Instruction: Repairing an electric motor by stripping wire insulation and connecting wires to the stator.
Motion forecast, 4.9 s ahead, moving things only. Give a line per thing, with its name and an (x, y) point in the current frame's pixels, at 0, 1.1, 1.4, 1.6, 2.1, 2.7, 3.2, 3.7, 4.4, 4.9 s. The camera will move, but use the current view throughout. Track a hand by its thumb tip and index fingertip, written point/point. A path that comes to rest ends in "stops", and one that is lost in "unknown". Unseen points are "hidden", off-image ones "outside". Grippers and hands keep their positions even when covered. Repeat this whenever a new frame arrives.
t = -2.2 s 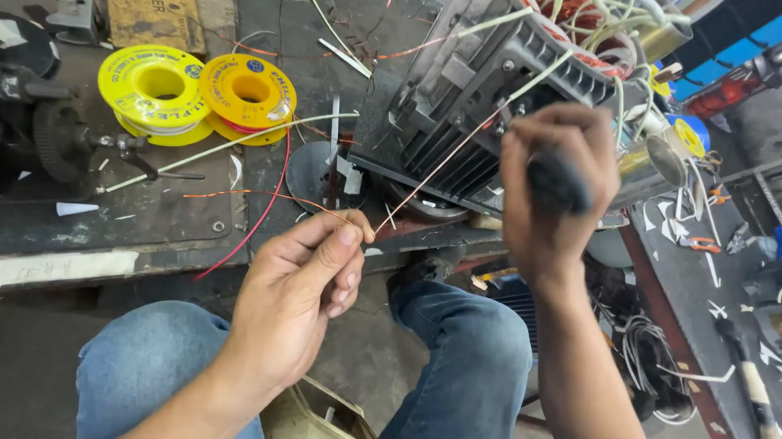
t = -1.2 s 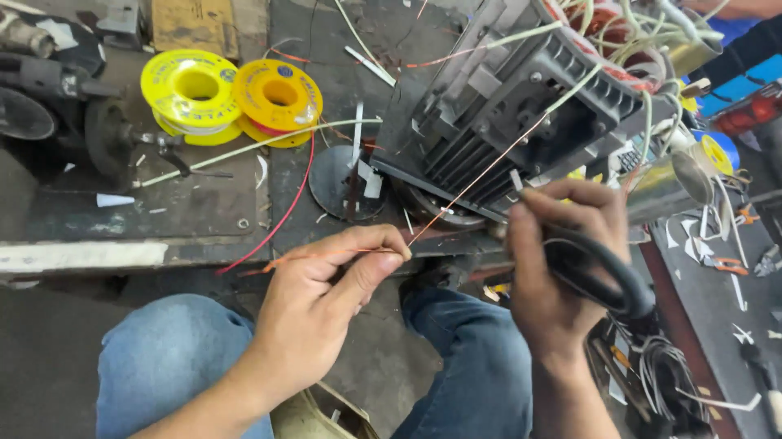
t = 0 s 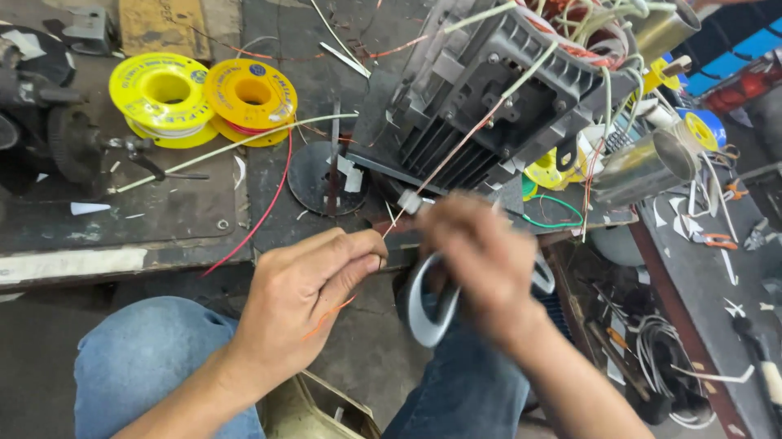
black and grey scissors: (450, 266) (494, 188) (532, 156) (533, 162) (508, 208) (540, 194) (546, 194) (551, 198) (452, 256) (475, 217)
copper motor lead wire with pale sleeve: (428, 180) (430, 190) (429, 195) (428, 195) (431, 196) (440, 170) (433, 128) (459, 173) (438, 179) (439, 184)
left hand: (376, 261)/(387, 253) (384, 268)/(383, 262) (364, 262)/(387, 260) (370, 264)/(388, 259) (378, 269)/(392, 263) (380, 245)/(385, 244) (326, 56)/(304, 11) (346, 170)/(358, 168) (380, 252)/(393, 247) (381, 258)/(402, 257)
right hand: (436, 239)/(429, 220) (482, 144)/(481, 133) (522, 120)/(523, 117) (519, 125)/(516, 120) (472, 180)/(464, 177) (518, 146)/(551, 106) (532, 141)/(534, 127) (546, 148)/(549, 134) (445, 227)/(441, 210) (474, 176)/(468, 174)

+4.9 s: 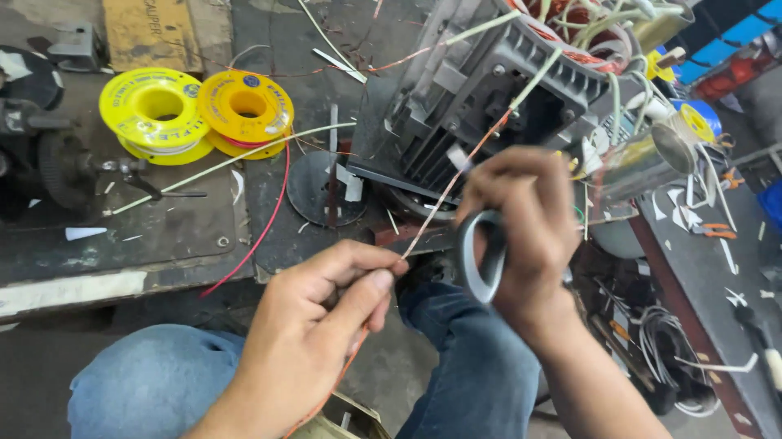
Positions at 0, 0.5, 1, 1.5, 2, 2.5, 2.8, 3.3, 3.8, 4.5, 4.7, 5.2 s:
black and grey scissors: (483, 234) (513, 183) (548, 172) (469, 269) (463, 276) (468, 264) (463, 264) (565, 156) (486, 271) (553, 155) (502, 225) (529, 259)
copper motor lead wire with pale sleeve: (442, 199) (445, 191) (438, 203) (440, 181) (440, 186) (439, 183) (437, 186) (432, 199) (437, 203) (437, 205) (438, 207) (447, 210)
left hand: (387, 277)/(407, 274) (387, 277)/(408, 271) (379, 285)/(393, 261) (357, 280)/(376, 247) (365, 283)/(378, 247) (360, 285)/(380, 248) (361, 283)/(380, 244) (371, 279)/(373, 266) (376, 298)/(384, 271) (373, 297)/(384, 274) (377, 297)/(386, 273) (385, 305)/(396, 281)
right hand: (480, 192)/(472, 189) (511, 139)/(513, 144) (523, 133)/(522, 137) (450, 263)/(448, 237) (439, 259)/(430, 231) (450, 221)/(446, 218) (445, 233)/(447, 210) (524, 123)/(526, 131) (462, 255)/(457, 250) (524, 132)/(519, 134) (477, 200)/(470, 199) (463, 248)/(463, 254)

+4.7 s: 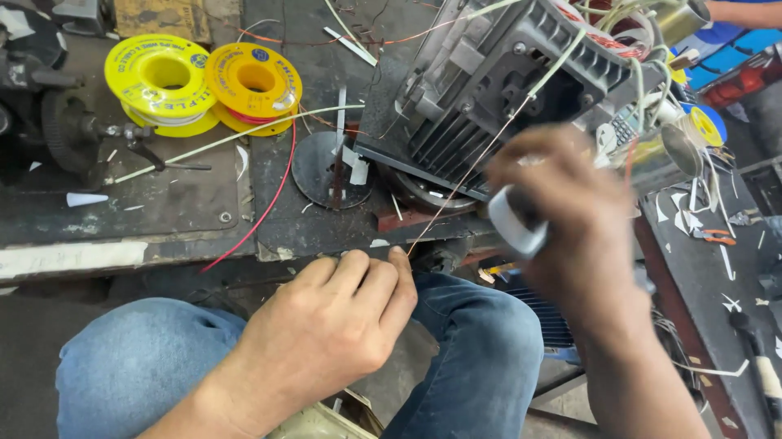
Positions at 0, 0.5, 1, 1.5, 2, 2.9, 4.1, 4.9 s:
black and grey scissors: (519, 213) (548, 248) (523, 224) (533, 223) (551, 226) (505, 188) (514, 231) (573, 172)
copper motor lead wire with pale sleeve: (455, 191) (464, 195) (506, 187) (492, 190) (460, 171) (461, 166) (468, 166) (457, 169)
left hand: (388, 280)/(397, 256) (395, 288)/(408, 264) (432, 311)/(481, 268) (486, 397)/(463, 313) (396, 240)/(393, 256) (368, 225)/(387, 241) (414, 254)/(408, 269) (365, 215)/(394, 234)
right hand: (495, 187)/(489, 185) (481, 234)/(478, 240) (511, 178)/(521, 142) (505, 181)/(510, 150) (521, 179)/(534, 157) (511, 127)/(518, 130) (500, 201)/(481, 170) (543, 122)/(543, 123)

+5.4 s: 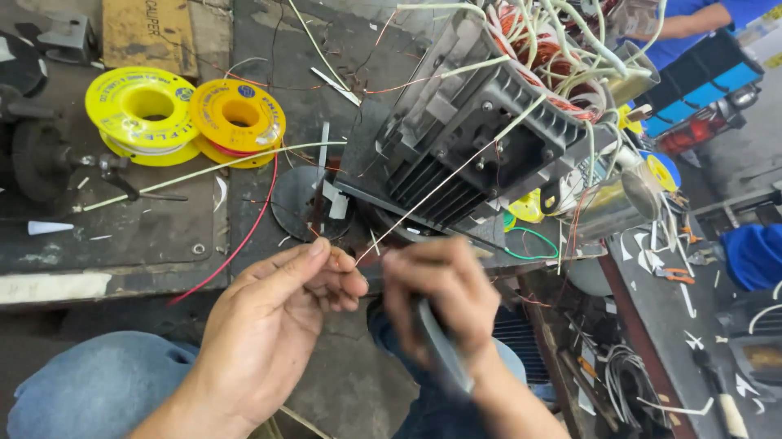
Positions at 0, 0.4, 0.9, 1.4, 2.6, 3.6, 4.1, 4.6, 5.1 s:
black and grey scissors: (434, 329) (407, 327) (533, 223) (507, 230) (561, 266) (494, 244) (489, 230) (482, 264) (486, 256)
copper motor lead wire with pale sleeve: (415, 207) (424, 199) (428, 215) (423, 219) (486, 146) (417, 210) (412, 210) (427, 213) (435, 216)
left hand: (321, 249)/(346, 263) (323, 256)/(347, 270) (357, 293)/(366, 297) (384, 312)/(377, 296) (385, 62)/(394, 37) (349, 279)/(365, 278) (346, 276)/(370, 274) (338, 293)/(372, 271) (361, 308)/(378, 273)
right hand: (391, 272)/(392, 268) (390, 290)/(381, 255) (505, 175)/(507, 177) (473, 197)/(470, 196) (557, 215)/(554, 187) (497, 206)/(483, 170) (498, 196)/(485, 165) (465, 216)/(459, 198) (479, 238)/(476, 186)

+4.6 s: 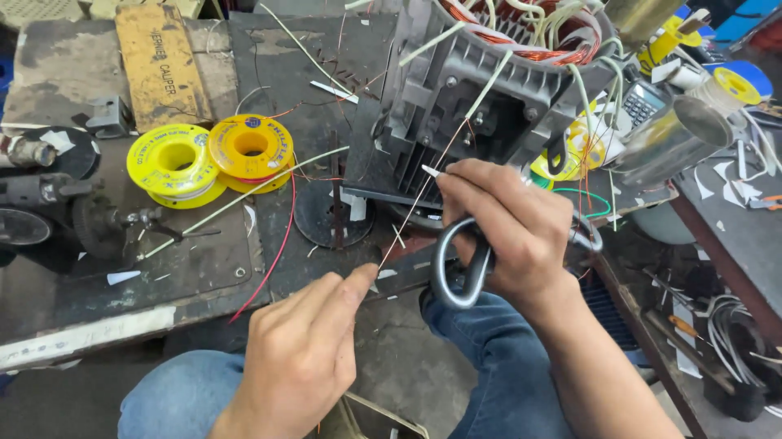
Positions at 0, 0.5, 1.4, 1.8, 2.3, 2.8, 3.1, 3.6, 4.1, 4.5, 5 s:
black and grey scissors: (479, 241) (478, 233) (501, 230) (573, 208) (529, 194) (539, 194) (549, 218) (485, 197) (527, 175) (540, 180) (532, 194)
copper motor lead wire with pale sleeve: (415, 201) (423, 202) (423, 204) (430, 200) (427, 190) (409, 162) (394, 158) (406, 188) (412, 191) stops
left hand: (343, 294)/(372, 268) (363, 305)/(379, 269) (357, 301)/(382, 275) (370, 304)/(396, 284) (373, 308)/(382, 297) (396, 265)/(384, 247) (308, 171)/(346, 197) (329, 224)/(383, 230) (332, 227)/(393, 229) (328, 233)/(390, 235) (331, 236)/(387, 239)
right hand: (451, 196)/(444, 179) (461, 217)/(457, 163) (456, 182)/(449, 181) (516, 166)/(523, 155) (484, 173)/(483, 160) (499, 174)/(496, 165) (496, 191)/(502, 167) (468, 135)/(467, 133) (485, 125)/(490, 127) (492, 130)/(497, 132) (476, 144)/(479, 147)

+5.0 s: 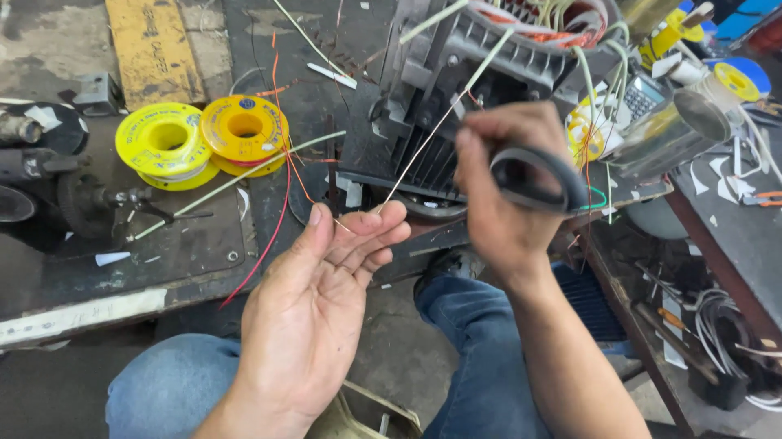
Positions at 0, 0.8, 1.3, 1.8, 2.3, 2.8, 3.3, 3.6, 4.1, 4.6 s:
black and grey scissors: (523, 177) (528, 198) (558, 213) (571, 243) (480, 181) (536, 157) (534, 159) (534, 163) (521, 174) (479, 208)
copper motor lead wire with pale sleeve: (403, 174) (506, 31) (436, 73) (436, 154) (419, 155) (427, 158) stops
left hand: (319, 215)/(376, 220) outside/(446, 26) (376, 21)/(389, 28) (403, 191)/(425, 169) (389, 195)/(416, 166) (394, 202)/(422, 169) (396, 205)/(424, 171) (396, 205)/(425, 169) (396, 206)/(423, 172) (400, 223)/(417, 171)
right hand: (468, 125)/(470, 128) (493, 149)/(522, 103) (520, 169)/(520, 143) (528, 182)/(545, 185) (466, 122)/(470, 129) (486, 117)/(493, 124) (485, 115)/(494, 124) (485, 114)/(492, 124) (468, 136)/(478, 146) (465, 172)/(463, 151)

